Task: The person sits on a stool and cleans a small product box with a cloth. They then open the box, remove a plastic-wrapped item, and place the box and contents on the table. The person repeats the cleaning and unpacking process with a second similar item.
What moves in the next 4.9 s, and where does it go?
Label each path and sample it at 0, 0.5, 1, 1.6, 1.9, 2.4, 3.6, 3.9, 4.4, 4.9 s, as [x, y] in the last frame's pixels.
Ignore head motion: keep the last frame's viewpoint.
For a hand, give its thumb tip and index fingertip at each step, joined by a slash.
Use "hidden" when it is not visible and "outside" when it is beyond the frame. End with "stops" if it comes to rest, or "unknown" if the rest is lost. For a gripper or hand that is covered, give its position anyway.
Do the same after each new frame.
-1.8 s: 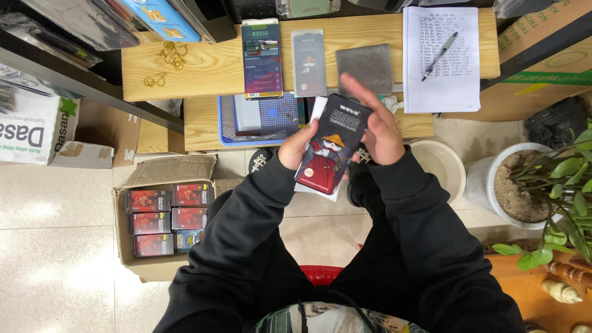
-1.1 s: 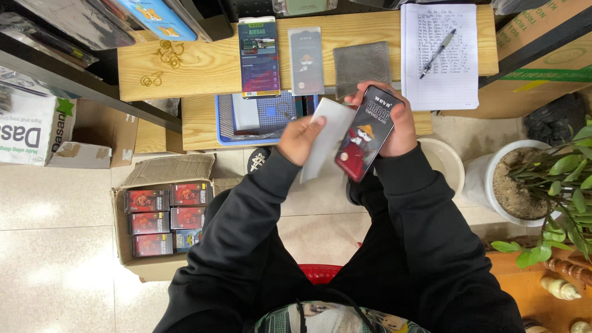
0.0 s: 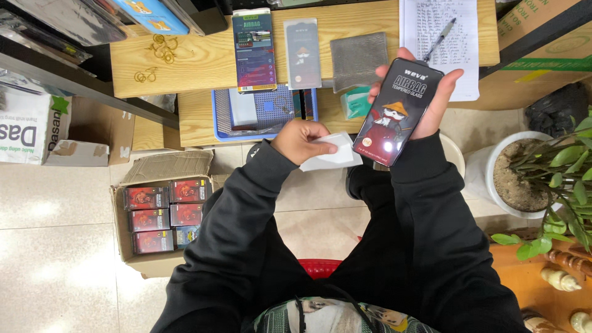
tempered glass screen protector with cartoon print: [399, 112] [392, 113] [338, 143] [310, 120] [290, 125] [329, 115] [288, 88] [292, 104] [299, 84] [252, 56]
translucent white sleeve: [333, 153] [338, 170] [335, 149] [310, 120] [290, 125] [329, 115] [288, 88] [292, 104] [299, 84] [252, 55]
left hand: [334, 149]/[330, 148] [347, 157]/[352, 154] [333, 124]/[339, 121] [298, 96]/[302, 92] [244, 75]/[260, 87] [321, 109]/[320, 104] [277, 84]/[286, 83] [261, 77]/[266, 84] [286, 88]/[282, 83] [250, 76]/[235, 58]
right hand: [466, 73]/[401, 55] [455, 75]/[395, 56] [372, 87]/[341, 91] [316, 143]/[311, 133] [302, 158]/[298, 159] [331, 116]/[322, 113] [316, 128]/[314, 141] [322, 139]/[322, 146] [325, 116]/[322, 124] [318, 123]/[319, 125]

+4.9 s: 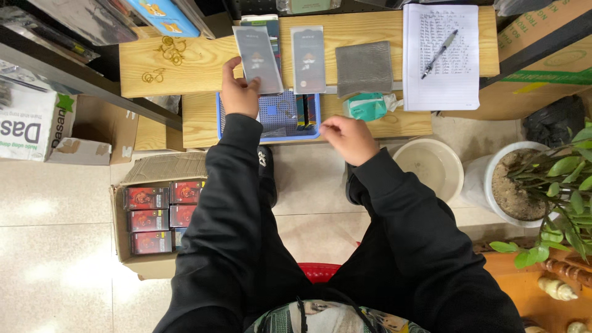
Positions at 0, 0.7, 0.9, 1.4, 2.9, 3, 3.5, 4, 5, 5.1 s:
tempered glass screen protector with cartoon print: [308, 61] [308, 61] [308, 61] [310, 59] [347, 152] [314, 166] [294, 154] [295, 142] [364, 164] [374, 150]
translucent white sleeve: [308, 61] [308, 61] [308, 61] [310, 59] [347, 152] [314, 166] [294, 154] [296, 152] [352, 198] [354, 200]
left hand: [256, 80]/[243, 63] [262, 87]/[255, 73] [263, 82]/[257, 69] [304, 90]/[308, 97] [311, 119]/[340, 105] [295, 124]/[339, 119] [278, 122]/[328, 112] [279, 124]/[325, 115] [328, 161]/[377, 169] [332, 164]/[379, 173]
right hand: [322, 129]/[323, 130] [317, 143]/[319, 136] [319, 142]/[322, 137] [320, 146]/[323, 138] [352, 135]/[338, 134] [335, 146]/[324, 147] [317, 167]/[308, 170] [320, 163]/[311, 161] [414, 127]/[369, 98] [426, 118]/[385, 91]

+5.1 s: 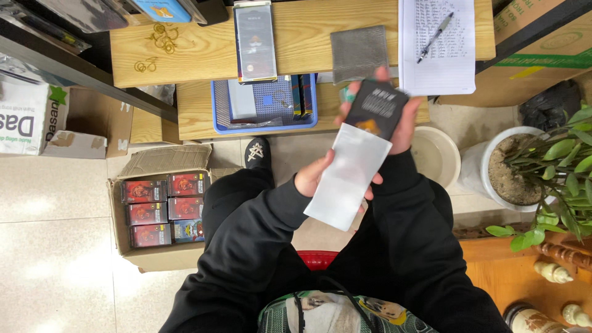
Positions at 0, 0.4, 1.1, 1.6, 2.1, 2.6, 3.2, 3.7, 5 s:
tempered glass screen protector with cartoon print: [368, 128] [386, 116] [330, 156] [322, 149] [288, 128] [289, 128] [315, 146] [294, 132] [300, 135]
translucent white sleeve: [348, 177] [348, 183] [326, 161] [317, 152] [284, 132] [285, 130] [310, 147] [290, 135] [296, 139]
left hand: [328, 148]/[375, 157] [330, 148]/[381, 156] [301, 129]/[348, 126] [296, 124]/[333, 120] [255, 105]/[296, 97] [257, 105]/[298, 97] [292, 120]/[329, 118] [266, 108]/[303, 102] [269, 110]/[305, 105]
right hand: [421, 98]/[379, 72] [442, 83]/[407, 56] [368, 112]/[343, 94] [339, 144]/[330, 107] [297, 184]/[286, 153] [299, 188]/[285, 159] [342, 141]/[338, 100] [294, 195]/[280, 165] [294, 191]/[279, 161]

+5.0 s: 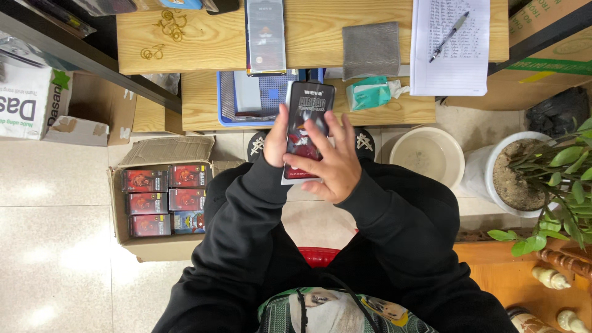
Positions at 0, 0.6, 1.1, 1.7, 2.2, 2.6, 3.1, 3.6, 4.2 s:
tempered glass screen protector with cartoon print: [308, 130] [330, 153] [301, 120] [325, 147] [331, 152] [326, 147] [325, 142] [308, 126] [272, 106]
translucent white sleeve: [304, 135] [325, 155] [298, 125] [321, 149] [326, 155] [320, 150] [320, 145] [303, 130] [269, 113]
left hand: [279, 104]/[315, 100] [316, 126]/[346, 132] [274, 98]/[311, 97] [310, 120]/[340, 123] [319, 131]/[348, 138] [307, 124]/[340, 130] [298, 116]/[337, 118] [280, 103]/[316, 100] [235, 90]/[274, 66]
right hand: [301, 188]/[287, 157] [348, 146]/[336, 109] [303, 192]/[291, 155] [329, 160]/[319, 123] [346, 145]/[346, 100] [349, 138]/[348, 98] [355, 136]/[359, 91] [339, 158]/[332, 113] [322, 180]/[310, 144]

